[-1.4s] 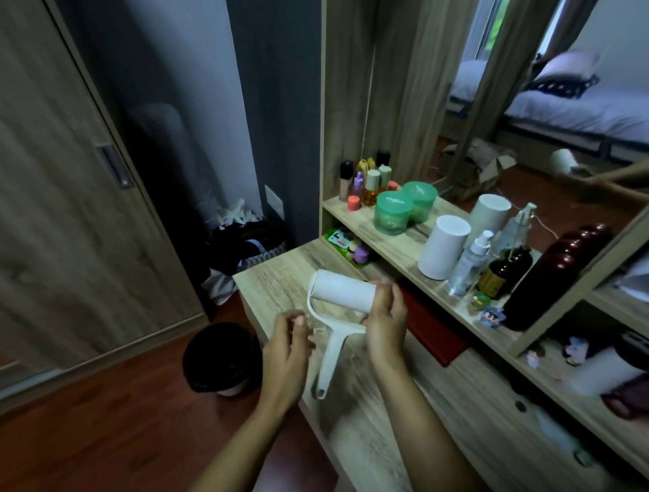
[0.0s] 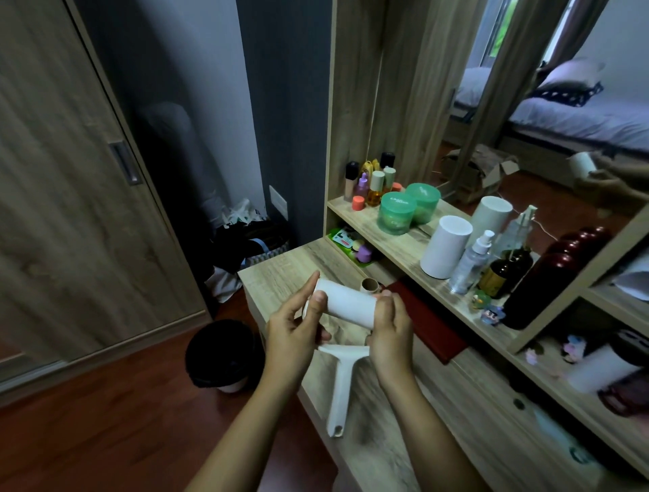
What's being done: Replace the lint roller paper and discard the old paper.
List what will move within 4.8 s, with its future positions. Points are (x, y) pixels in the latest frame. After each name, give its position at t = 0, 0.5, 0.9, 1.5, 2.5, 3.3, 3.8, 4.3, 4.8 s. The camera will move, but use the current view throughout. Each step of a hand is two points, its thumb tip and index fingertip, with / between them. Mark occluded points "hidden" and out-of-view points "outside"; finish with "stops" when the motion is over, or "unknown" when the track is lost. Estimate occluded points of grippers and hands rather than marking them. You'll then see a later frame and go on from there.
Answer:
white lint roller handle: (346, 357) (363, 377) (374, 394) (371, 395) (366, 399) stops
white lint paper roll: (347, 303) (357, 333) (363, 356) (353, 354) (345, 334) (338, 334) (328, 336) (333, 324) (364, 321)
left hand: (321, 294)/(319, 271) (342, 330)/(327, 314) (348, 349)/(337, 344) (338, 347)/(337, 344) (331, 328)/(325, 322) (324, 328)/(312, 322) (320, 329)/(304, 326) (324, 319)/(311, 313) (328, 327)/(323, 321)
right hand: (381, 298)/(366, 298) (387, 325)/(380, 329) (392, 341)/(380, 342) (385, 344)/(383, 333) (385, 326)/(378, 319) (362, 326)/(360, 318) (366, 333)/(366, 329) (376, 308)/(369, 317) (375, 309)/(377, 316)

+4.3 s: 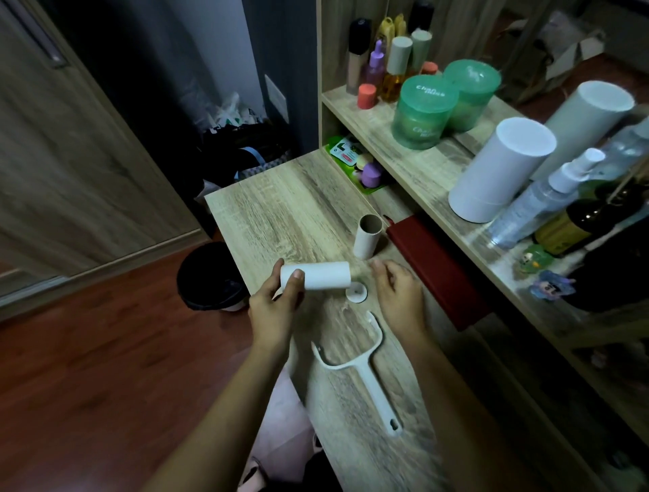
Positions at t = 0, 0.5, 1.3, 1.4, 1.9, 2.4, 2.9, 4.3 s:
white lint paper roll: (316, 276) (356, 274) (297, 254) (245, 253) (180, 247) (209, 263) (233, 287) (228, 288)
round white end cap: hidden (299, 284) (288, 313) stops
left hand: (300, 273)/(286, 261) (308, 280)/(303, 271) (211, 281)/(196, 251) (157, 278)/(142, 247) (84, 252)/(74, 235) (136, 238)/(130, 234) (186, 265)/(178, 262) (35, 209)/(38, 211)
right hand: (375, 260)/(365, 269) (373, 263)/(375, 270) (292, 255)/(295, 263) (226, 253)/(231, 261) (147, 234)/(158, 240) (188, 238)/(201, 245) (220, 268)/(226, 275) (109, 194)/(138, 199)

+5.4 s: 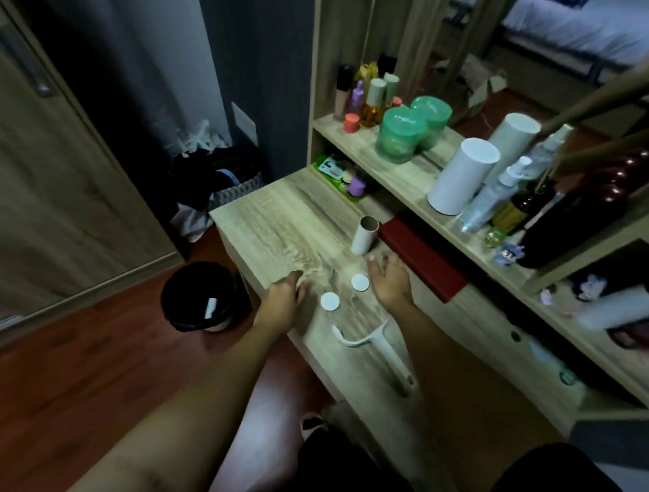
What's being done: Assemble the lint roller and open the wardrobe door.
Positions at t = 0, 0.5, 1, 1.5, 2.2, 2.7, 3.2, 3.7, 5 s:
white lint paper roll: (364, 235) (366, 233) (368, 225) (355, 227) (346, 224) (318, 222) (297, 217) (307, 214) (309, 228)
round white end cap: (360, 282) (360, 282) (360, 282) (360, 282) (360, 282) (357, 280) (354, 226) (338, 211) (335, 227)
round white end cap: (330, 301) (331, 301) (316, 252) (331, 227) (319, 222) (289, 223) (262, 217) (275, 214) (276, 229)
left hand: (307, 283)/(302, 272) (341, 309)/(330, 288) (322, 254)/(313, 237) (338, 235)/(325, 211) (334, 229)/(313, 206) (302, 225)/(279, 208) (262, 212)/(274, 213) (273, 206)/(287, 210) (287, 221)/(283, 223)
right hand: (370, 260)/(382, 255) (355, 248)/(368, 235) (365, 244)/(364, 218) (355, 245)/(347, 213) (339, 243)/(334, 209) (351, 286)/(349, 264) (351, 232)/(354, 217) (338, 222)/(340, 198) (335, 237)/(339, 217)

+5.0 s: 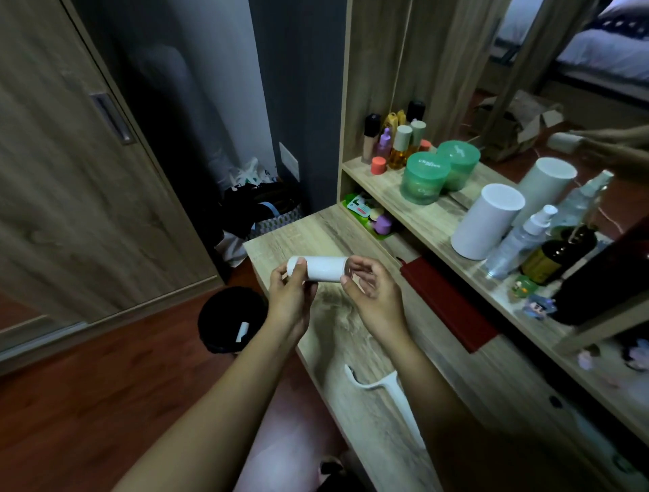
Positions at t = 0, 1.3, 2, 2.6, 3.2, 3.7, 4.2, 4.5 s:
white lint roller handle: (390, 382) (368, 320) (368, 318) (359, 319) (352, 309) (346, 310) (341, 315) (340, 308)
white lint paper roll: (319, 269) (313, 307) (326, 315) (322, 302) (318, 293) (313, 293) (312, 298) (314, 285)
round white end cap: (347, 269) (326, 324) (330, 346) hidden hidden hidden hidden hidden
round white end cap: (291, 267) (296, 284) (319, 283) hidden hidden hidden hidden hidden
left hand: (301, 260)/(299, 261) (297, 287)/(302, 282) (321, 293)/(329, 280) (340, 305)/(320, 278) (334, 301)/(319, 272) (328, 303)/(313, 275) (329, 309)/(314, 276) (328, 296)/(304, 265)
right hand: (345, 279)/(350, 259) (364, 292)/(372, 320) (359, 293)/(373, 319) (358, 293)/(366, 317) (352, 281)/(355, 303) (348, 281)/(351, 304) (343, 284)/(347, 311) (346, 281)/(346, 302)

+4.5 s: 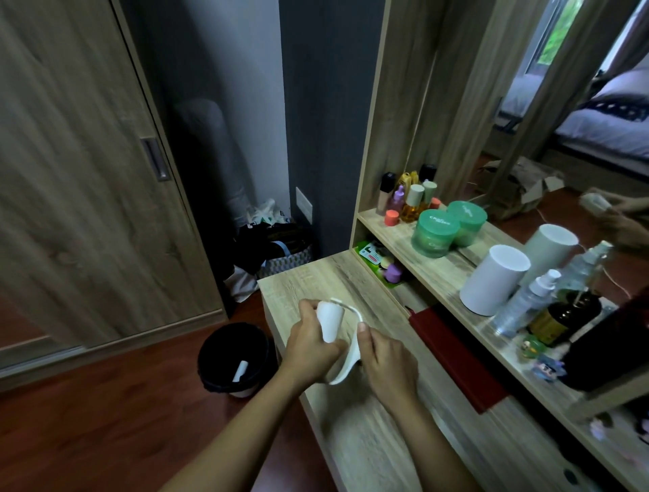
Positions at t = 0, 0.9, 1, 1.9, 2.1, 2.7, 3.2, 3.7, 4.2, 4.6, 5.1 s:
white lint roller handle: (354, 351) (354, 347) (353, 347) (372, 321) (368, 315) (312, 293) (224, 254) (199, 164) (195, 147) (191, 144) (176, 138)
white lint paper roll: (330, 327) (338, 317) (341, 315) (349, 294) (354, 281) (295, 256) (202, 226) (183, 146) (184, 130) (185, 128) (167, 121)
wooden sliding wardrobe door: (96, 193) (96, 193) (96, 193) (96, 193) (96, 193) (96, 193) (96, 193) (96, 193) (96, 193) (29, 66) outside
left hand: (342, 338)/(322, 306) (342, 331)/(335, 294) (343, 330)/(337, 290) (296, 269)/(298, 239) (336, 312)/(343, 289) (270, 279)/(276, 253) (148, 223)/(153, 197) (132, 161)/(129, 149) (151, 167)/(151, 159) (156, 163)/(161, 163) (140, 163)/(145, 163)
right hand: (361, 325)/(359, 346) (361, 329)/(360, 359) (362, 330)/(359, 359) (380, 317)/(370, 344) (377, 309)/(369, 339) (317, 286)/(311, 308) (231, 247)/(227, 272) (185, 165)/(198, 179) (186, 152)/(194, 158) (183, 148)/(188, 154) (164, 139)/(175, 144)

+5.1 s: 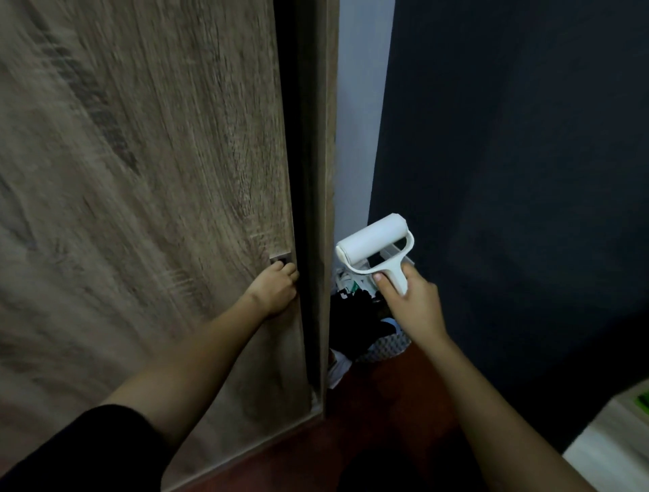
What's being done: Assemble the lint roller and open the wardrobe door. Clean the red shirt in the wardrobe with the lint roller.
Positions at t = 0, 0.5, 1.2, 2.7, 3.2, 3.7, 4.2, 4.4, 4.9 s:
white lint roller handle: (391, 269) (325, 296) (207, 307) (159, 270) (11, 183) outside outside outside (29, 339)
white lint paper roll: (372, 238) (300, 272) (177, 282) (133, 238) outside outside outside outside outside
wooden sliding wardrobe door: (152, 223) outside outside outside stops
red polo shirt: hidden hidden (35, 224) (4, 212) outside outside outside outside outside
left hand: (292, 288)/(289, 281) (200, 324)/(198, 310) (30, 380)/(36, 364) (37, 227)/(44, 238) outside outside outside outside outside
right hand: (377, 274)/(383, 275) (311, 307)/(322, 309) (190, 322)/(205, 327) (142, 282)/(152, 294) outside outside outside outside (15, 323)/(29, 311)

